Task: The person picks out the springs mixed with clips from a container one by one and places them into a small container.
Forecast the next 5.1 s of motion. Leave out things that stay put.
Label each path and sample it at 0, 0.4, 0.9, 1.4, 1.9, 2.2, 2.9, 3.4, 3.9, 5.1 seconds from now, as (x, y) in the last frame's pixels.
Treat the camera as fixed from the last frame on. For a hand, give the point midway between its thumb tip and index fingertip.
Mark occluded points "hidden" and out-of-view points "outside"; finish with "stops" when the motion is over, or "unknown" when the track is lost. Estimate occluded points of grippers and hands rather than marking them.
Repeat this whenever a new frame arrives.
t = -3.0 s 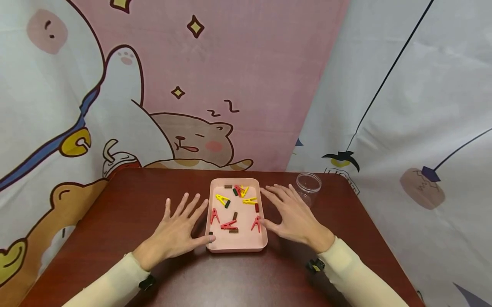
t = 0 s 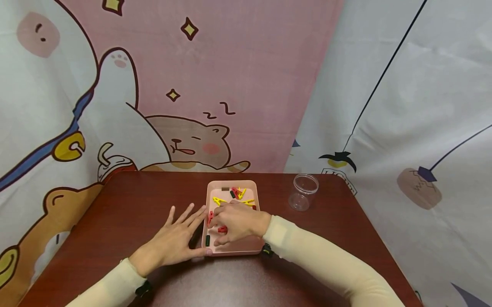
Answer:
dark green ridged block: (208, 240) (208, 240) (208, 240) (208, 240) (208, 240) (208, 241) (209, 239) (212, 235) (215, 227) (233, 212)
right hand: (217, 238) (215, 239) (215, 241) (215, 243) (215, 243) (215, 243) (215, 242) (217, 239) (221, 229) (240, 214)

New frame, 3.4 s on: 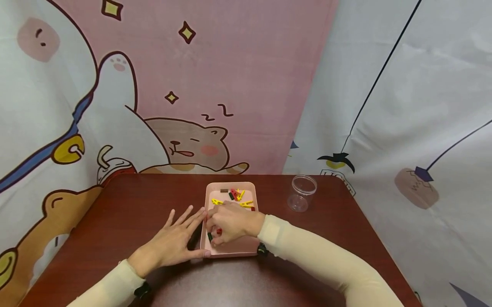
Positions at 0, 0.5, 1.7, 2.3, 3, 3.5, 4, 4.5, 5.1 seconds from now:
dark green ridged block: (210, 236) (213, 228) (231, 213) (245, 206) (264, 198) (273, 193) (283, 188) (293, 184) (305, 180)
right hand: (216, 240) (220, 231) (238, 215) (251, 209) (271, 200) (280, 196) (290, 190) (301, 188) (311, 183)

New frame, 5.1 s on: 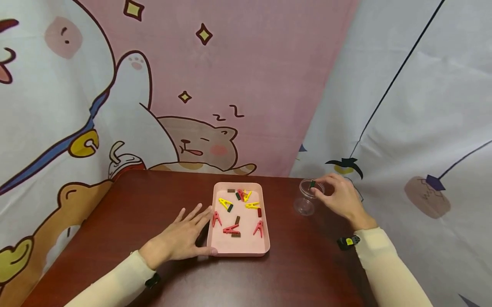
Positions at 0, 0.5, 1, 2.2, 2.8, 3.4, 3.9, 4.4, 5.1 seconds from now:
dark green ridged block: (313, 183) (313, 183) hidden (296, 200) stops
right hand: (320, 187) (319, 186) (319, 188) (315, 183) (297, 190) (279, 198) (265, 203) (254, 211) (242, 223)

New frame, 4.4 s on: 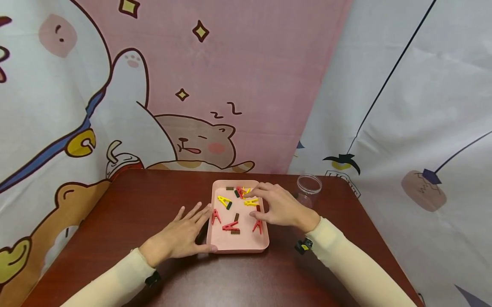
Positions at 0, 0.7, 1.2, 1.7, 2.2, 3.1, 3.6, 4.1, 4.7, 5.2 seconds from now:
brown ridged block: (235, 232) (235, 232) (235, 232) (234, 232) (233, 233) (233, 231) (235, 224) (240, 217) (249, 208) (263, 200)
right hand: (253, 208) (242, 220) (239, 231) (239, 233) (238, 237) (238, 235) (242, 226) (246, 220) (255, 211) (269, 205)

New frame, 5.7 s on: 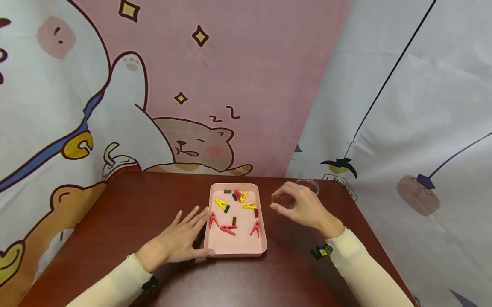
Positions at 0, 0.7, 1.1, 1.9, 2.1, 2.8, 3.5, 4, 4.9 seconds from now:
brown ridged block: (273, 199) (288, 190) (302, 188) (308, 185) (309, 185) hidden hidden hidden hidden
right hand: (278, 204) (292, 193) (308, 186) (313, 185) (313, 186) (312, 186) (314, 180) (310, 180) (288, 191)

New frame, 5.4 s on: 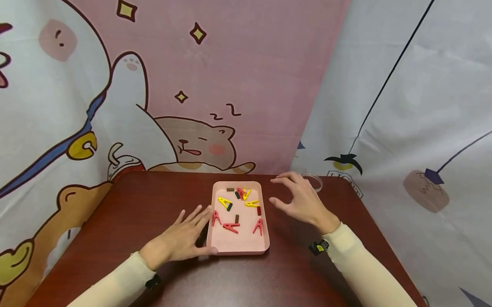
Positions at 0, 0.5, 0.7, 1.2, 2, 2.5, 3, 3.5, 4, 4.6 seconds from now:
right hand: (277, 192) (270, 194) (268, 194) (257, 195) (242, 198) (235, 200) (234, 205) (236, 208) (232, 209) (232, 207)

